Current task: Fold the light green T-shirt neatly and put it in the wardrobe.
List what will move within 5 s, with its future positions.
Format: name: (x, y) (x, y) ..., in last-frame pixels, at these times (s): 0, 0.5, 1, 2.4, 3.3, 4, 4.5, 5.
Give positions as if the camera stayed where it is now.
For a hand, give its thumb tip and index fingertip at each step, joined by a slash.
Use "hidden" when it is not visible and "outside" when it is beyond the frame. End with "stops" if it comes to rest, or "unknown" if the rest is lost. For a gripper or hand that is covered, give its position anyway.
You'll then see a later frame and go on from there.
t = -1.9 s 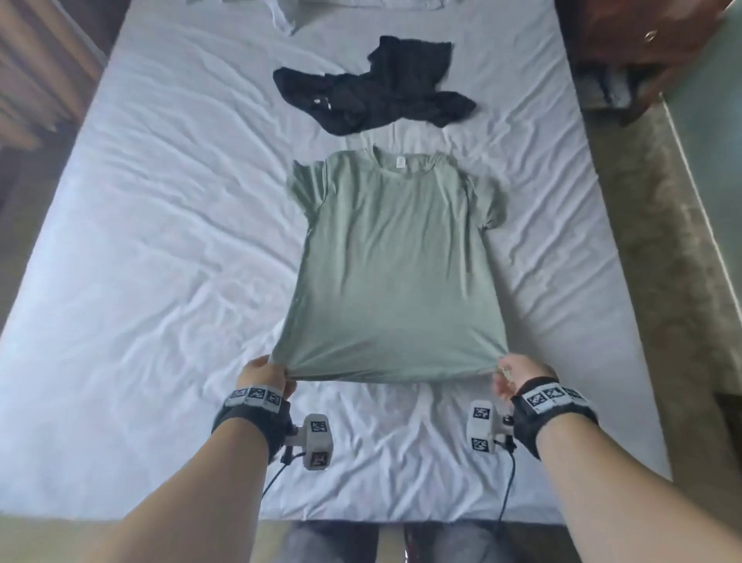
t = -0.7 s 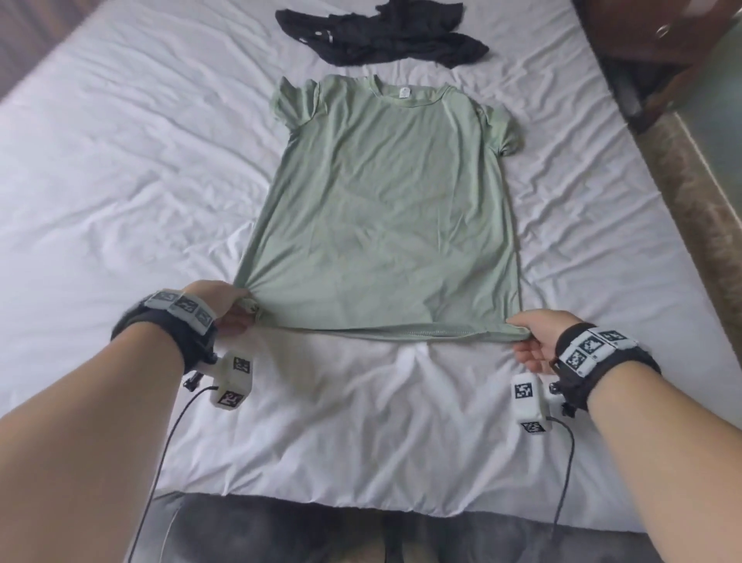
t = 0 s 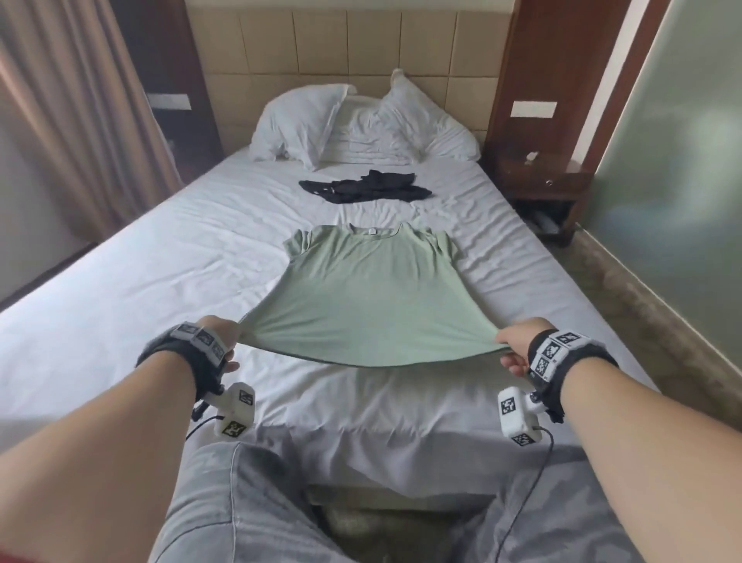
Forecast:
light green T-shirt: (371, 293) (369, 306) (374, 325) (400, 319) (408, 312) (391, 326) (392, 322) (403, 318)
left hand: (233, 336)/(233, 339) (225, 345)/(219, 354) (254, 311)/(255, 320) (444, 252)/(438, 237) (450, 245)/(435, 234) (409, 258)/(411, 265) (421, 263)/(415, 269) (407, 246)/(409, 258)
right hand: (500, 343)/(503, 351) (509, 356)/(514, 366) (527, 342)/(530, 345) (472, 241)/(473, 243) (472, 242)/(475, 243) (438, 276)/(437, 261) (430, 255)/(438, 245) (430, 281)/(431, 248)

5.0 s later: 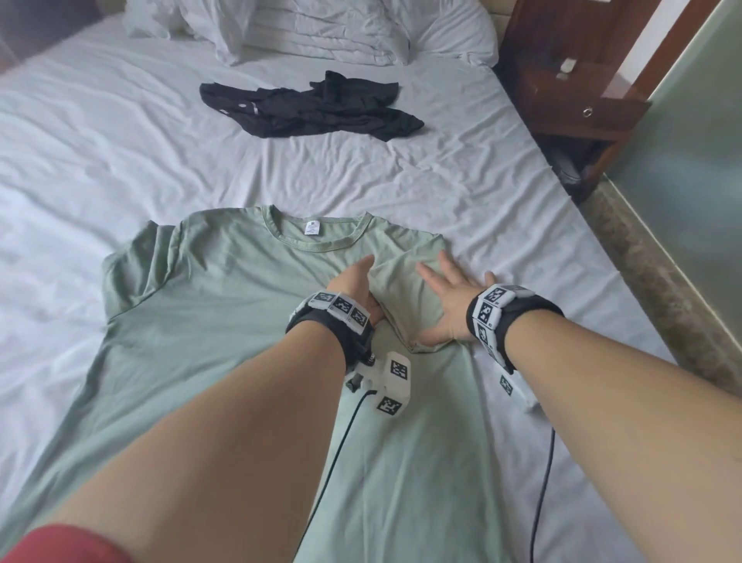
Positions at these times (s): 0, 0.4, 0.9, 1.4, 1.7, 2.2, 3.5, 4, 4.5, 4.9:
light green T-shirt: (354, 418) (354, 418) (300, 397) (293, 386) (276, 388) (279, 387) (270, 384) (302, 402) (307, 412) (307, 421)
left hand: (373, 258)/(376, 274) (105, 256)/(120, 263) (123, 263)/(120, 273) (60, 259)/(80, 251) (64, 267)/(37, 257) (45, 260)/(28, 268) (63, 274)/(62, 207) (154, 306)/(136, 318) (152, 327)/(121, 325) (147, 288)/(133, 311)
right hand: (412, 345)/(418, 262) (286, 286)/(303, 241) (158, 291)/(177, 258) (161, 282)/(171, 236) (146, 280)/(171, 231) (120, 305)/(175, 232) (94, 243)/(153, 210) (178, 252)/(217, 243) (153, 336)/(204, 263) (139, 318)/(198, 263)

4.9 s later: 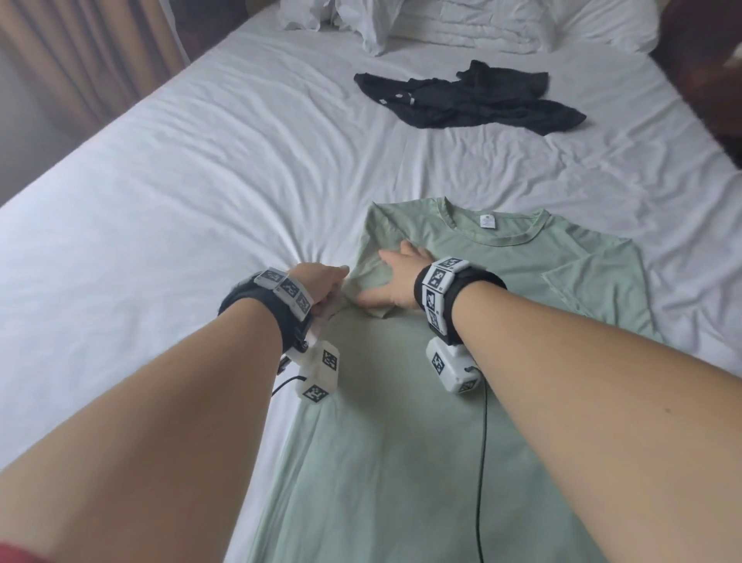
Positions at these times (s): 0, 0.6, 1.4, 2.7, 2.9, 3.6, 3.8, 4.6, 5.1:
light green T-shirt: (464, 406) (464, 406) (464, 406) (481, 443) (492, 447) (525, 474) (537, 494) (523, 465) (524, 435)
left hand: (349, 266)/(339, 285) (362, 272)/(345, 285) (333, 499)/(289, 483) outside outside outside outside outside/(224, 553) (261, 409)/(251, 427)
right hand: (357, 293)/(389, 247) (685, 325)/(725, 360) outside outside outside outside outside outside outside

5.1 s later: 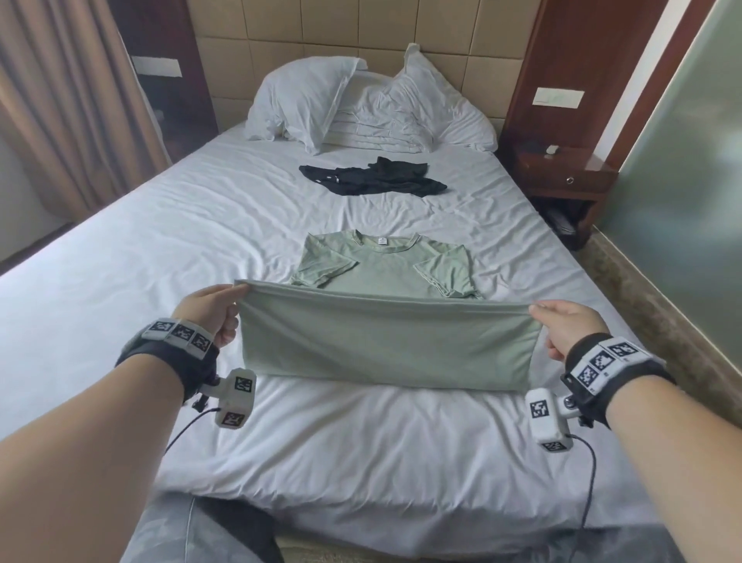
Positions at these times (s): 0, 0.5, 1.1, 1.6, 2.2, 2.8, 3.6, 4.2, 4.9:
light green T-shirt: (388, 323) (384, 293) (384, 290) (384, 284) (385, 273) (384, 268) (387, 260) (386, 336) (412, 379)
left hand: (251, 286)/(247, 291) (283, 234)/(285, 238) (303, 223)/(305, 224) (316, 223)/(315, 217) (311, 313)/(319, 269) (309, 286)/(325, 275) (312, 276)/(326, 274) (261, 352)/(281, 361) (220, 251)/(238, 254)
right hand: (532, 301)/(532, 302) (488, 249)/(491, 243) (459, 228)/(459, 227) (451, 242)/(447, 236) (454, 321)/(454, 294) (466, 295)/(456, 287) (477, 291)/(464, 295) (512, 380)/(511, 386) (600, 297)/(607, 295)

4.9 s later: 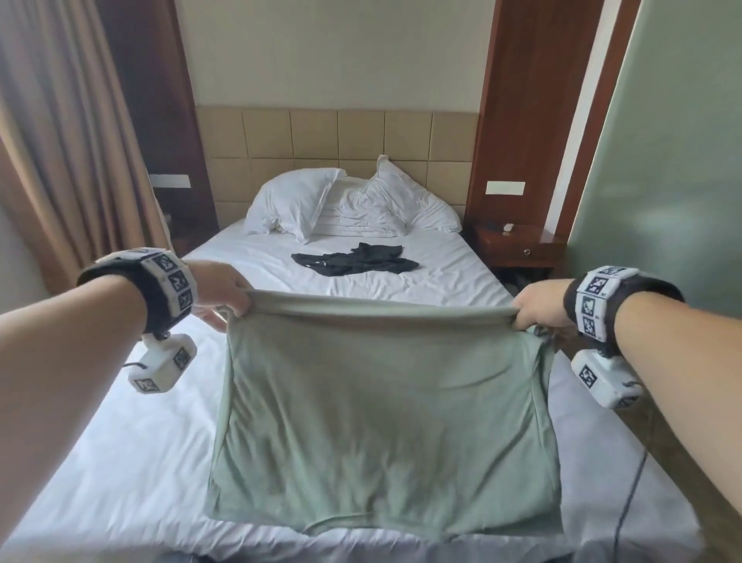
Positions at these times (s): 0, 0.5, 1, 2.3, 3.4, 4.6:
light green T-shirt: (385, 416) (386, 463) (384, 444) (379, 400) (379, 404) (328, 374)
left hand: (238, 324)/(250, 326) (269, 370)/(270, 372) (280, 349)/(278, 360) (377, 352)/(370, 355) (386, 350)/(379, 360) (292, 374)/(294, 396)
right hand: (514, 340)/(520, 338) (482, 366)/(480, 367) (475, 346)/(473, 347) (468, 407)/(483, 422) (463, 413)/(479, 424) (292, 388)/(299, 381)

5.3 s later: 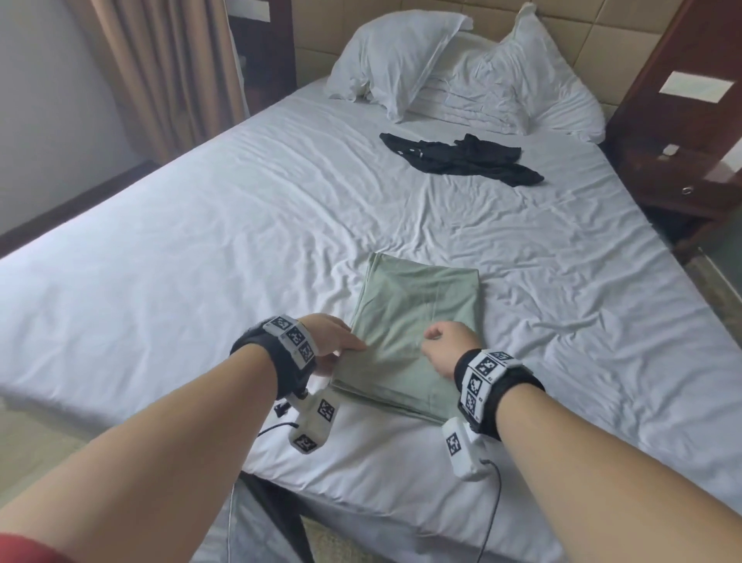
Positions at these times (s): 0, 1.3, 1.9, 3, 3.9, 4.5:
light green T-shirt: (408, 334) (411, 351) (408, 352) (413, 346) (511, 269) (589, 266)
left hand: (362, 355)/(358, 348) (379, 260)/(374, 255) (385, 252)/(384, 247) (392, 289)/(373, 296) (550, 201)/(570, 177) (574, 192)/(556, 171)
right hand: (426, 346)/(428, 339) (456, 304)/(477, 293) (457, 307)/(474, 296) (458, 288)/(467, 273) (602, 197)/(617, 185) (728, 119)/outside

